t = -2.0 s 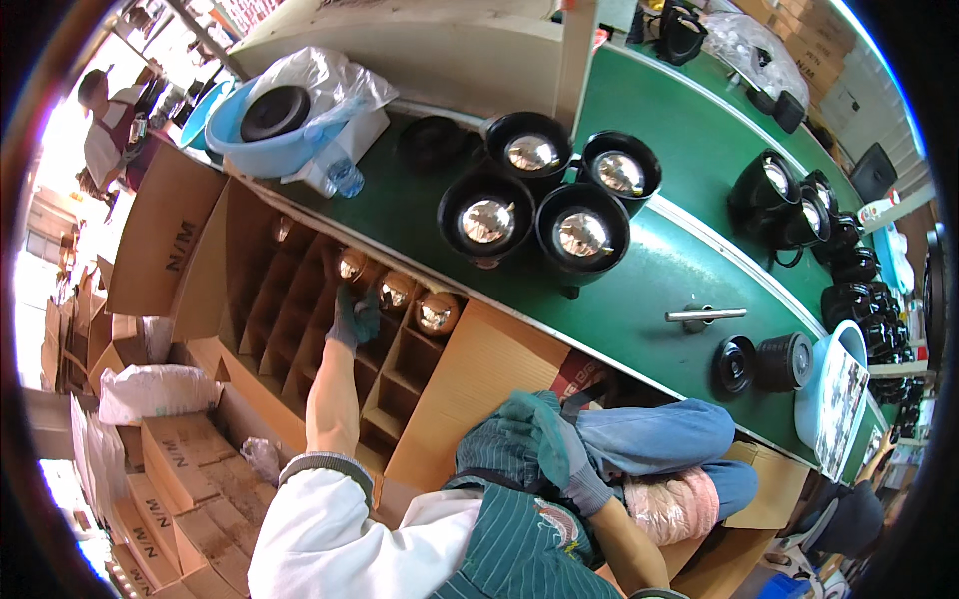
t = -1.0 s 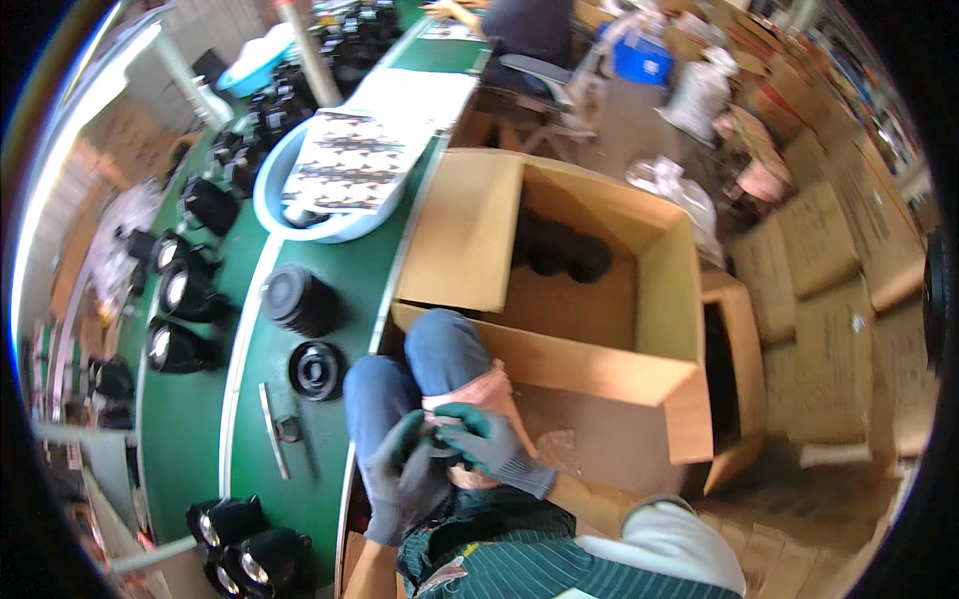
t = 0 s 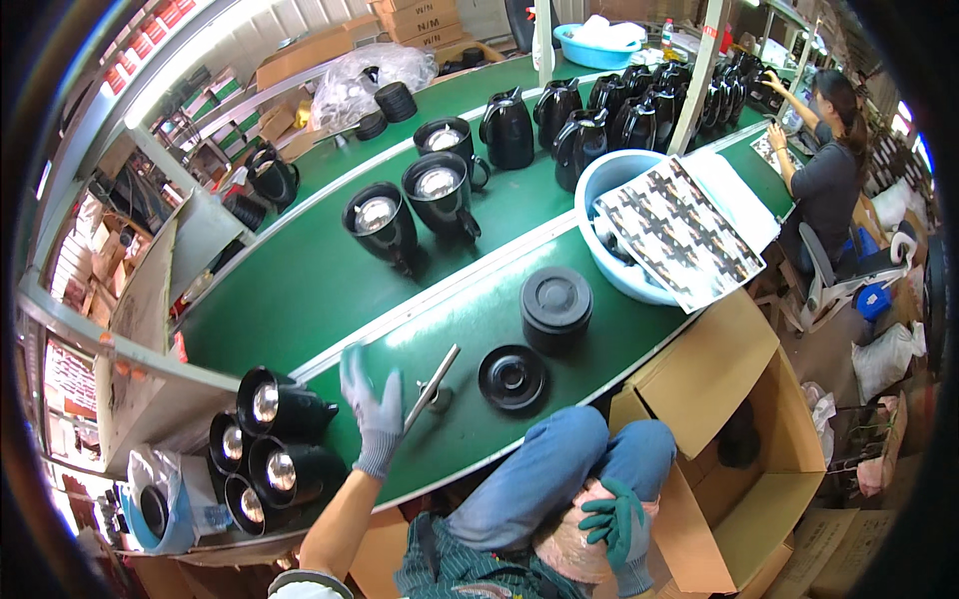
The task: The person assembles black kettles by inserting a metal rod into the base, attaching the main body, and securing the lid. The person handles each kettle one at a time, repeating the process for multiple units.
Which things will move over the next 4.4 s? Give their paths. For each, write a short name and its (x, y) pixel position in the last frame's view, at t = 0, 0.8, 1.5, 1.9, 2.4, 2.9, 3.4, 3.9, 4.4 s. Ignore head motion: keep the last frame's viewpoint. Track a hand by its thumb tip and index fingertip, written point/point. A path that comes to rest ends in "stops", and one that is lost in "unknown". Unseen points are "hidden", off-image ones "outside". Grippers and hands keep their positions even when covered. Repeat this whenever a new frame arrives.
black kettle body: (447, 147) (439, 116) (473, 393) (473, 479) (431, 490) (427, 449) (421, 506) (414, 520) (436, 526)
black round base cap: (557, 298) (557, 298) (557, 298) (557, 298) (557, 298) (500, 319) (466, 530) (436, 534) (491, 540)
white ring gasket: (375, 402) (354, 391) stops
left hand: (394, 375)/(358, 348) (435, 125)/(430, 112) (444, 470)/(462, 451) (429, 502)/(443, 481) (419, 479)/(426, 456) (414, 458)/(421, 436) (409, 486)/(434, 468) (383, 477)/(418, 473) (417, 493)/(422, 468)
right hand: (622, 503)/(606, 484) (645, 495)/(589, 484) (494, 460)/(496, 431) (505, 565)/(527, 545) (494, 433)/(495, 388) (479, 368)/(506, 282) outside/(432, 519) outside/(421, 500) (467, 579)/(496, 478)

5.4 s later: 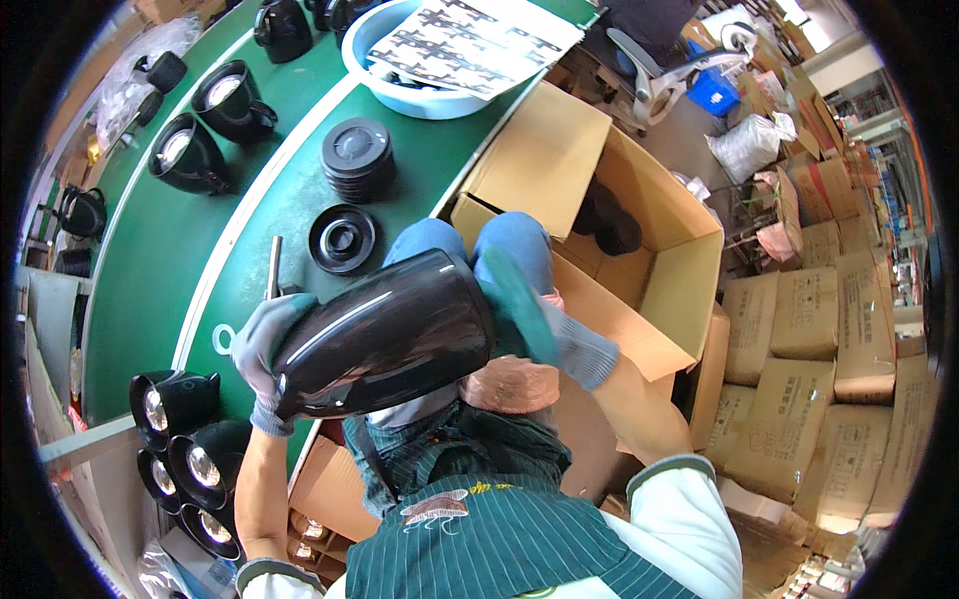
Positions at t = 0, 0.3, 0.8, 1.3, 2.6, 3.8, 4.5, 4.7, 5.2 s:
black kettle body: (387, 338) (376, 342) (348, 347) (358, 341) (544, 308) (457, 400) stops
black round base cap: (482, 299) (470, 291) (438, 296) (446, 302) hidden (460, 389) stops
metal T-handle wrench: (276, 273) (276, 273) (276, 273) (276, 273) (276, 273) (462, 354) (451, 356) (476, 354) hidden
left hand: (316, 334)/(301, 302) (313, 349)/(298, 320) (304, 351)/(288, 321) (314, 351)/(313, 320) (455, 436)/(424, 350) (429, 413)/(431, 338) (450, 296)/(466, 270) (531, 280)/(516, 293) (524, 298)/(527, 249)
right hand: (498, 288)/(479, 262) (470, 305)/(442, 238) (440, 268)/(397, 215) (443, 330)/(435, 238) (617, 243)/(544, 231) (546, 290)/(485, 255) (517, 468)/(507, 446) (498, 486)/(512, 458) (444, 483)/(414, 440)

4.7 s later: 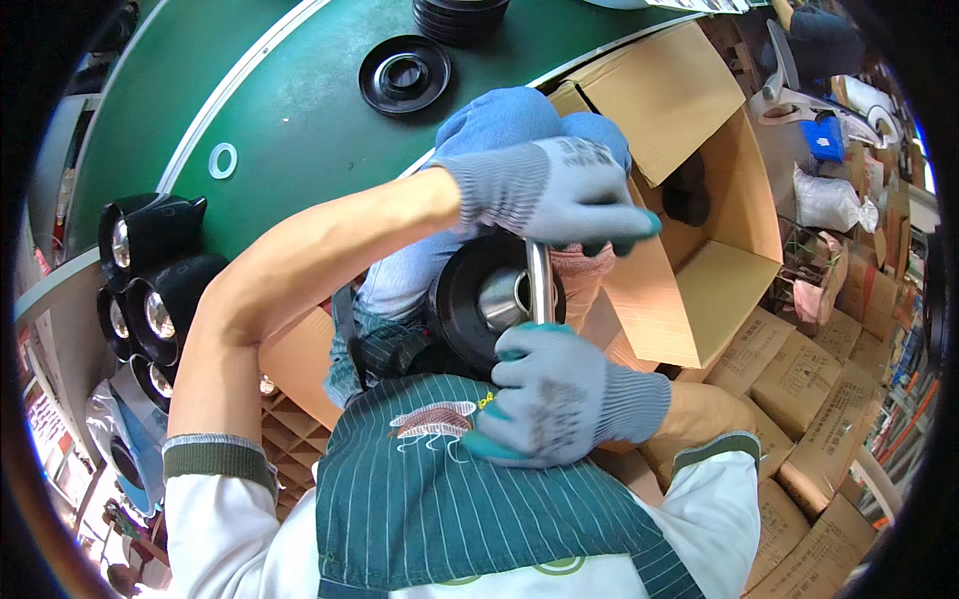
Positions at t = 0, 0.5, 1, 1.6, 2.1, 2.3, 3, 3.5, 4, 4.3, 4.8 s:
black kettle body: (487, 317) (487, 317) (487, 317) (487, 317) (486, 318) (484, 320) hidden outside stops
black kettle body: outside outside outside outside outside outside outside outside outside outside (398, 105)
black round base cap: (491, 302) (491, 302) (491, 302) (491, 302) (491, 281) (482, 295) hidden hidden hidden hidden hidden
metal T-handle wrench: (535, 285) hidden hidden (501, 283) (327, 96) (259, 145) (266, 149) stops
left hand: (641, 231)/(604, 227) (621, 245)/(644, 187) (543, 324)/(495, 267) (468, 326)/(501, 233) (352, 146)/(317, 91) (283, 177)/(246, 150) unknown
right hand: (491, 442)/(520, 418) (446, 449)/(425, 384) (544, 244)/(522, 181) (536, 230)/(553, 235) (481, 352)/(535, 246) (472, 383)/(514, 281) (633, 57)/(556, 21) (635, 101)/(553, 62) (632, 80)/(551, 50) (481, 5)/outside (421, 211)/(465, 147)

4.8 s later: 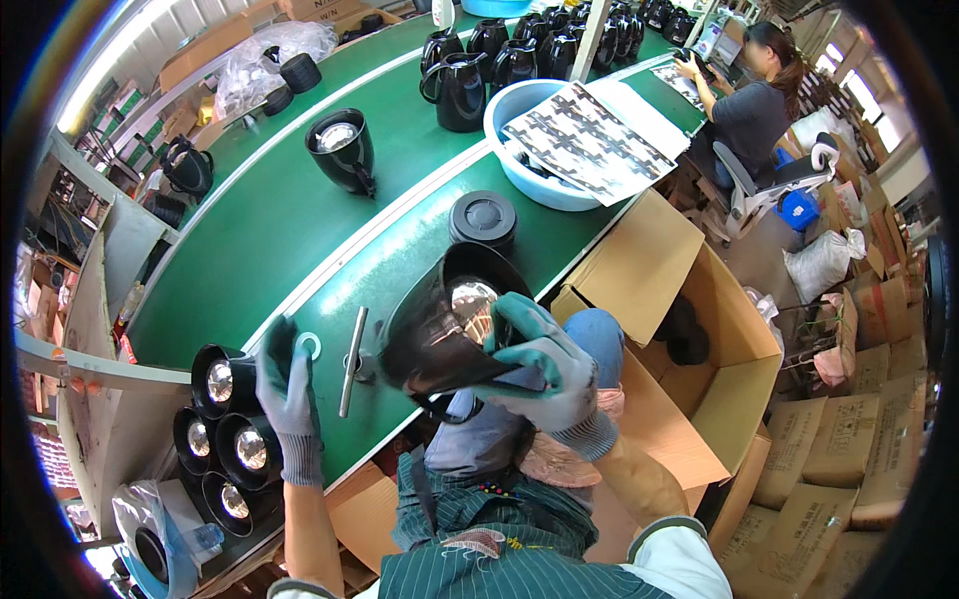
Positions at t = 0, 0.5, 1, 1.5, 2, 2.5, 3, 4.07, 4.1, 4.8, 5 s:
black kettle body: (454, 326) (409, 381) (395, 360) (417, 380) (454, 393) (451, 383) (454, 396) (570, 407) (574, 408) (529, 444) (534, 448)
black round base cap: (482, 217) (482, 217) (478, 218) (466, 357) (527, 372) (541, 360) (545, 376) hidden hidden (533, 429) (539, 429)
metal T-handle wrench: (355, 361) (355, 361) (355, 361) (355, 361) (355, 361) (355, 361) (355, 361) (355, 361) (355, 361) (368, 346) (500, 369)
left hand: (322, 363)/(293, 323) (403, 404)/(410, 378) (417, 374)/(420, 346) (412, 396)/(423, 361) (426, 401)/(427, 374) (387, 375)/(386, 351) (397, 393)/(382, 351) (516, 435)/(526, 349) (521, 444)/(530, 355) (383, 362)/(356, 335) (489, 413)/(489, 354)
right hand: (482, 392)/(503, 355) (455, 433)/(451, 396) (465, 252)/(483, 187) (472, 443)/(448, 321) (511, 441)/(515, 339) (537, 416)/(532, 322) (531, 418)/(530, 317) (618, 363)/(605, 326) (623, 362)/(604, 326) (532, 465)/(537, 370) (632, 394)/(575, 338)

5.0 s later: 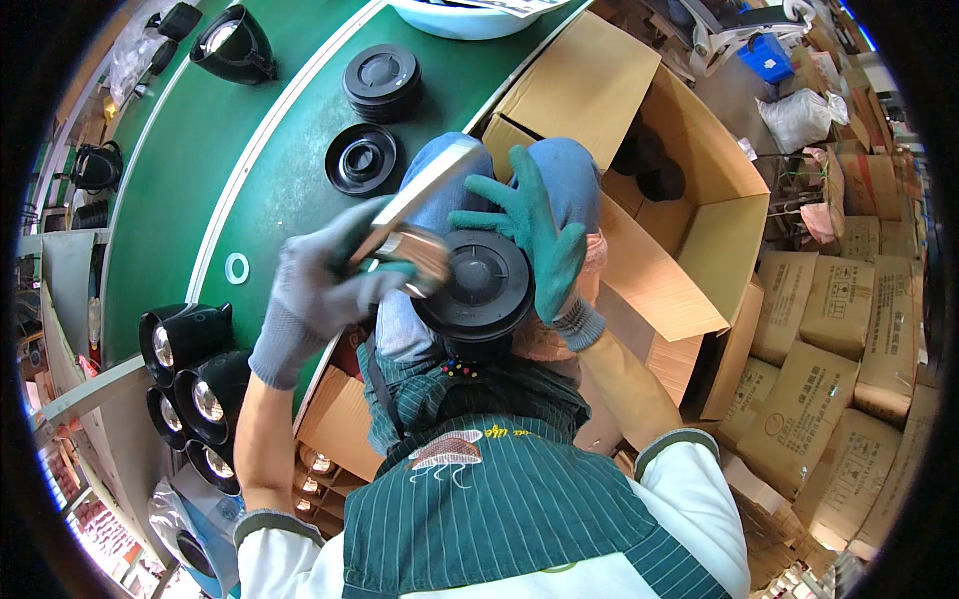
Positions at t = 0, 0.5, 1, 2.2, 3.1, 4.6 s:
black kettle body: (474, 310) (474, 310) (474, 310) (474, 325) outside outside
black kettle body: (234, 46) (234, 46) (234, 46) (234, 46) (234, 46) (354, 297)
black round base cap: (475, 283) (475, 283) (475, 283) (477, 305) hidden hidden
metal T-handle wrench: (408, 217) (501, 239) (467, 281) (264, 247) (258, 258) (258, 258)
left hand: (406, 276)/(390, 203) (511, 301)/(460, 241) (456, 214)/(479, 190) (269, 262)/(258, 264) outside (332, 353)/(329, 318)
right hand: (585, 217)/(501, 161) (512, 184)/(481, 176) (571, 356)/(559, 359) (485, 378)/(475, 312) (498, 92)/(449, 105) (393, 360)/(376, 319)

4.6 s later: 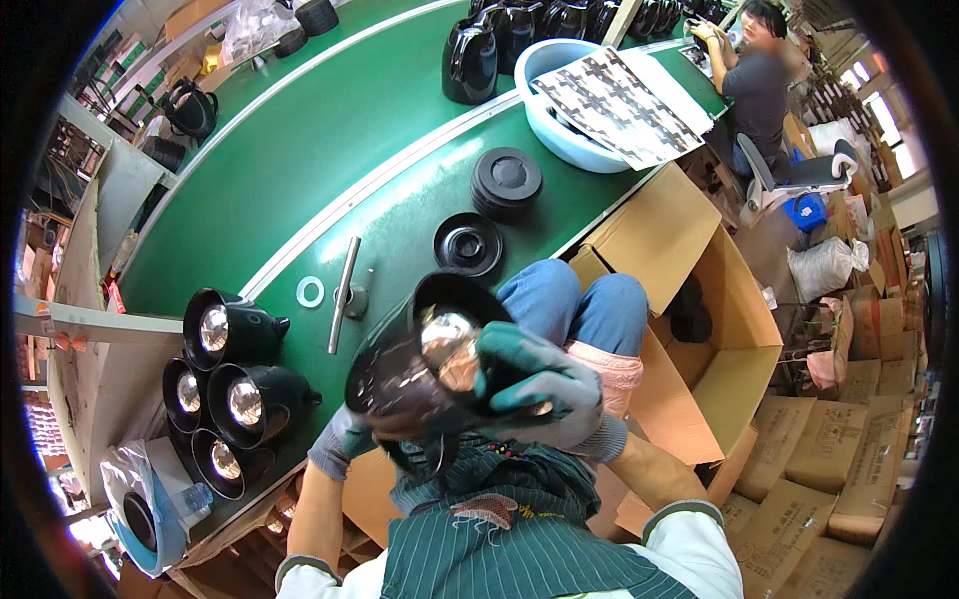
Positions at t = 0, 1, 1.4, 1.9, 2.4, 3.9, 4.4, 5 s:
black kettle body: (427, 364) (398, 360) (408, 358) (428, 363) (445, 344) (447, 365) (451, 336) (526, 344)
black round base cap: (468, 246) (458, 254) (473, 338) (528, 356) (565, 333) (606, 392) (594, 360) (617, 351)
left hand: (390, 406)/(394, 373) (398, 383)/(404, 359) (404, 381)/(421, 361) (443, 379)/(452, 345) (396, 333)/(418, 317) (394, 328)/(412, 308) (402, 327)/(409, 300) (528, 353)/(558, 287)
right hand: (495, 433)/(503, 399) (463, 270)/(491, 241) (479, 420)/(497, 336) (540, 434)/(556, 357) (566, 405)/(577, 282) (584, 450)/(603, 317) (569, 421)/(591, 323) (604, 332)/(584, 304)

